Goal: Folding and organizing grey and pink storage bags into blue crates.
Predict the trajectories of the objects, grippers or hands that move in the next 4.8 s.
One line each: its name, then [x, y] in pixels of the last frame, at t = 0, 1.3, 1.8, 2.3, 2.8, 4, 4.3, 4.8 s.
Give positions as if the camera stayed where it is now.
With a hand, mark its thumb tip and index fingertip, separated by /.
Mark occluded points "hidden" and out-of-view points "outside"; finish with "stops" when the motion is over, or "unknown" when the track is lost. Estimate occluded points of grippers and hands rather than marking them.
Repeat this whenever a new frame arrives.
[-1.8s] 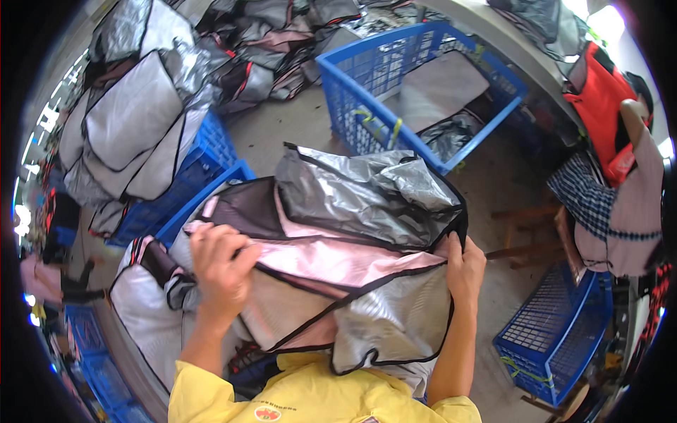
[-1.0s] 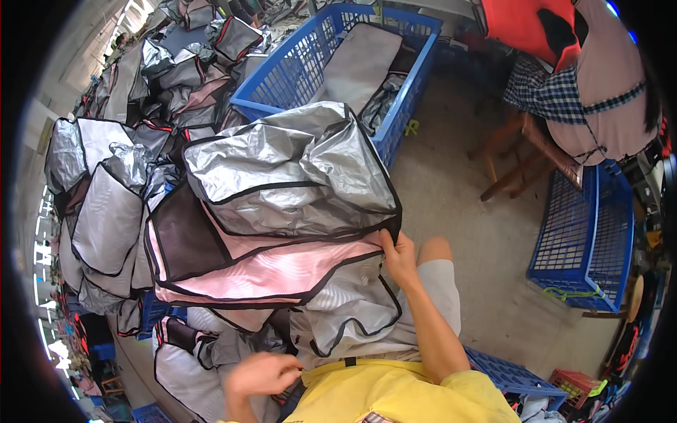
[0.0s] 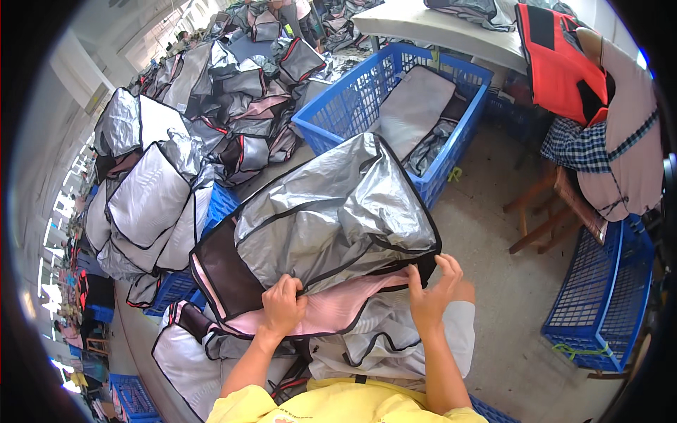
grey and pink storage bag with silver lining: [323, 243] [331, 248] [340, 250] [333, 259] [347, 250] outside outside [448, 8]
left hand: [300, 292]/[297, 286] [325, 302]/[334, 287] [333, 316]/[343, 300] [336, 320]/[342, 303] [307, 320]/[300, 302] outside [325, 47]/[305, 34] [378, 220]/[376, 219]
right hand: [420, 262]/[432, 256] [421, 216]/[432, 190] [414, 225]/[418, 218] [425, 232]/[427, 232] [442, 243]/[442, 243] unknown

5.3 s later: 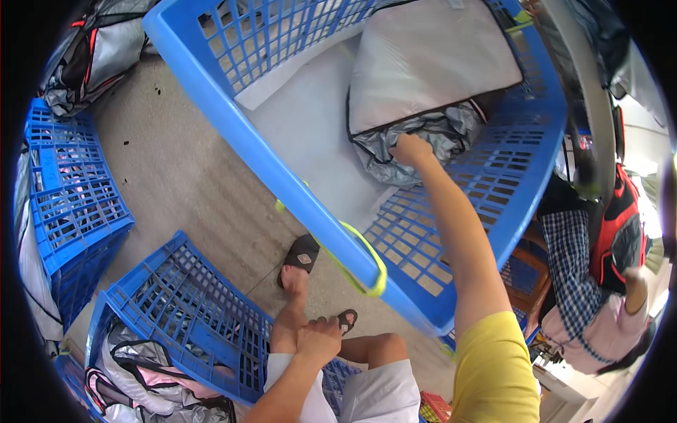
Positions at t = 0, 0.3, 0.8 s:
grey storage bag with black trim: [428, 85] [438, 80] [468, 121]
left hand: [340, 330]/[329, 328] [341, 325]/[330, 327] [341, 321]/[332, 312]
right hand: [391, 151]/[400, 147] [391, 146]/[401, 152] [580, 99]/[567, 102]

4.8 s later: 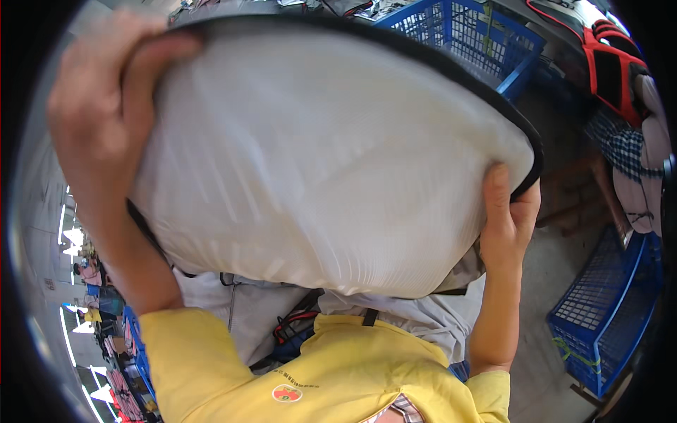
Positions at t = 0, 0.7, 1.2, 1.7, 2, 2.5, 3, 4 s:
grey storage bag with black trim: [333, 159] [384, 171] [379, 169] [402, 170] [396, 169] [383, 171] [383, 170] [338, 170]
left hand: [162, 44]/[162, 30] [270, 150]/[282, 158] [304, 162]/[317, 161] [333, 173]/[333, 184] [320, 178]/[322, 186] [301, 192]/[307, 193] [301, 203]/[306, 212] [339, 136]/[340, 126]
right hand: [496, 168]/[492, 139] [453, 212]/[445, 210] [443, 221]/[434, 220] [450, 230]/[441, 237] [449, 230]/[439, 238] [445, 228]/[438, 228] [468, 191]/[483, 187] [408, 154]/[417, 167]

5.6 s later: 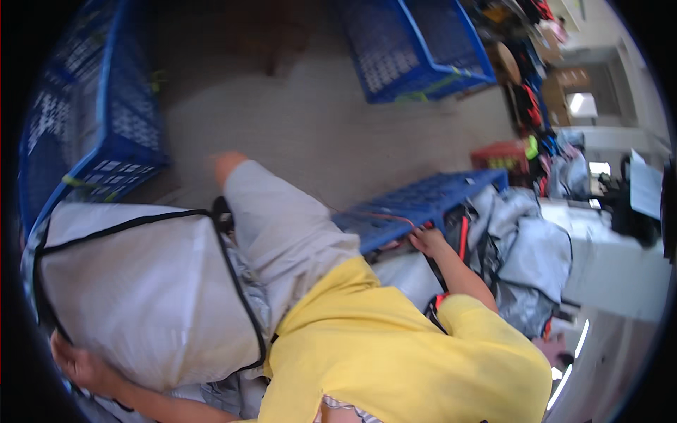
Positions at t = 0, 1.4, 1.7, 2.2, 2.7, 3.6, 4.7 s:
grey storage bag with black trim: [148, 296] [126, 339] [125, 343] [124, 338] [126, 336] [123, 334] [120, 324]
black thread snips on an orange cord: [423, 227] [90, 293] [91, 301] [89, 291] [94, 293] [92, 303] [155, 178]
left hand: [59, 337]/[54, 327] [87, 323]/[84, 323] [92, 326]/[87, 329] [91, 326]/[88, 327] [85, 321]/[89, 318] [84, 312]/[99, 312] [108, 294]/[110, 299]
right hand: [408, 226]/[408, 225] [95, 303]/[85, 278] [98, 307]/[87, 286] [94, 297]/[87, 278] [100, 302]/[90, 280] [97, 302]/[88, 285] [146, 195]/[145, 173]

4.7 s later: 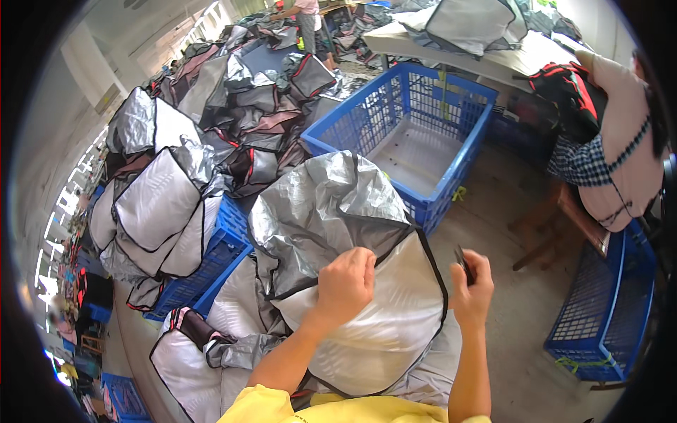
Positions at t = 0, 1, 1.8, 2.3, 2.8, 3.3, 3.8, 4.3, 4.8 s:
grey storage bag with black trim: [351, 273] [358, 283] [237, 225] [248, 288] [305, 309] [354, 319] [339, 324] [309, 318] [308, 307]
black thread snips on an orange cord: [464, 266] [545, 343] [518, 327] [460, 247] [449, 262] [508, 325] [489, 301] [366, 336] [274, 343]
left hand: [374, 260]/[369, 262] [335, 238]/[321, 240] [113, 179]/[123, 188] [377, 308]/[366, 293] [389, 421]/[405, 400] [367, 346]/[373, 323] [297, 353]/[295, 338] [294, 397]/[283, 390] [264, 364]/[266, 363]
right hand: [453, 267]/[461, 257] [540, 335]/[536, 338] [509, 310]/[499, 303] [436, 229]/[414, 227] [426, 269]/[424, 262] [489, 320]/[489, 314] [464, 298]/[456, 295] [299, 389]/[286, 379] [270, 357]/[261, 349]

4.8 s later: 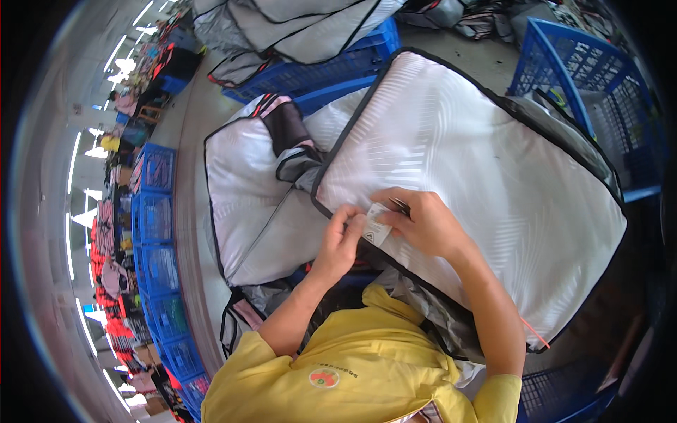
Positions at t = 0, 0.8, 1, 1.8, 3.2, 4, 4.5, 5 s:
grey storage bag with black trim: [471, 196] [480, 200] [482, 204] [485, 206] [483, 206] [499, 216] [496, 216] [537, 241]
black thread snips on an orange cord: [400, 207] hidden hidden [389, 215] [396, 212] hidden hidden [589, 292]
left hand: [363, 222]/[364, 219] [364, 228]/[366, 229] [367, 228]/[371, 228] [358, 227]/[362, 224] [341, 237]/[351, 230] [345, 255]/[356, 253] [504, 130]/[497, 112] [477, 153]/[464, 136]
right hand: [383, 222]/[377, 203] [368, 221]/[378, 217] [368, 220]/[382, 212] [377, 223]/[373, 214] [380, 227]/[382, 210] [608, 246]/[605, 248] [601, 255]/[595, 260] [597, 273]/[589, 276]

